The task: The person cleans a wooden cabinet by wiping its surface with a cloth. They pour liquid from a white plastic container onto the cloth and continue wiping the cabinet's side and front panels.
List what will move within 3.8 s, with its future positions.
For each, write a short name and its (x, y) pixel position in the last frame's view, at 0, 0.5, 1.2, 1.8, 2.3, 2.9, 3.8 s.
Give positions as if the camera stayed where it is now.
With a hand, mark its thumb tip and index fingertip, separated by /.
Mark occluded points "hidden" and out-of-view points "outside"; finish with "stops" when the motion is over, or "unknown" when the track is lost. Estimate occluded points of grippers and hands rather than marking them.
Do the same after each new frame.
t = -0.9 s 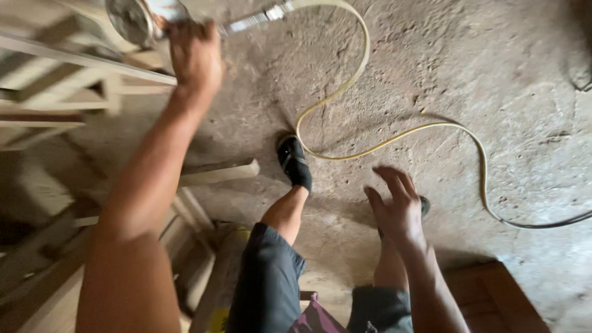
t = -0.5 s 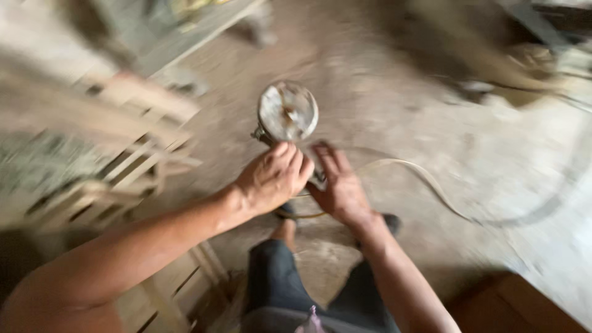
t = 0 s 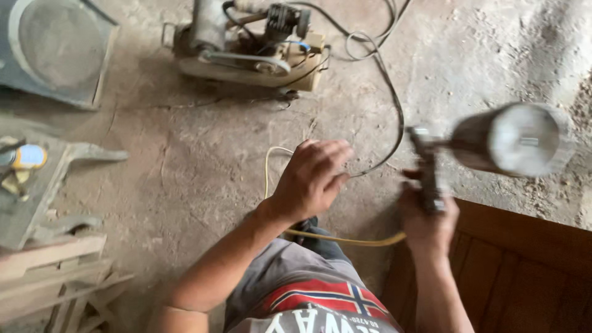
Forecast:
metal spray gun with paint cup: (476, 148) outside outside outside outside outside outside
yellow air hose: (347, 240) (391, 160) outside outside outside outside outside
left hand: (343, 174)/(346, 154) (344, 78)/(340, 74) outside outside outside outside outside
right hand: (420, 184)/(416, 167) outside outside outside outside outside outside

